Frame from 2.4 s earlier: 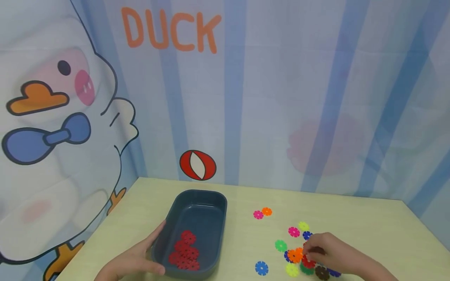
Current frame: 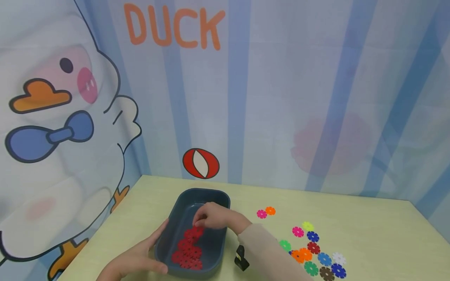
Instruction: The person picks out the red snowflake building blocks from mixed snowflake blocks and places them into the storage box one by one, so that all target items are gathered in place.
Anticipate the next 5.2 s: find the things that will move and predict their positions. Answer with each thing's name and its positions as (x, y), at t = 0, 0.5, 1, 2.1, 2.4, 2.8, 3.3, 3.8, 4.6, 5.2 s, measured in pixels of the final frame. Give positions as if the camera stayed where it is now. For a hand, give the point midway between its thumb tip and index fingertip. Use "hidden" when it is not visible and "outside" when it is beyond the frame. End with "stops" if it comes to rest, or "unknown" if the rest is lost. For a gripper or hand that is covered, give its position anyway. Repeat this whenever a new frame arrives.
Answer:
red snowflake block: (198, 231) (198, 236) (198, 240) stops
right hand: (197, 220) (198, 224) (199, 227) (214, 215) (240, 221) (272, 227) (298, 237) (303, 240) stops

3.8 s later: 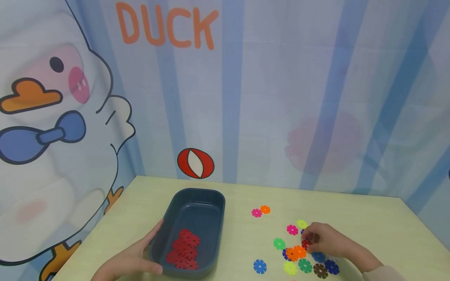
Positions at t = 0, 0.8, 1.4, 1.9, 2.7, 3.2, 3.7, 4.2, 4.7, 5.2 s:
red snowflake block: (307, 244) (307, 243) (306, 242) (298, 237) (238, 225) (208, 222) (194, 230) (195, 239) (196, 243) (197, 245)
right hand: (297, 238) (297, 239) (297, 236) (289, 227) (236, 215) (208, 212) (195, 220) (196, 226) (197, 231) (197, 232)

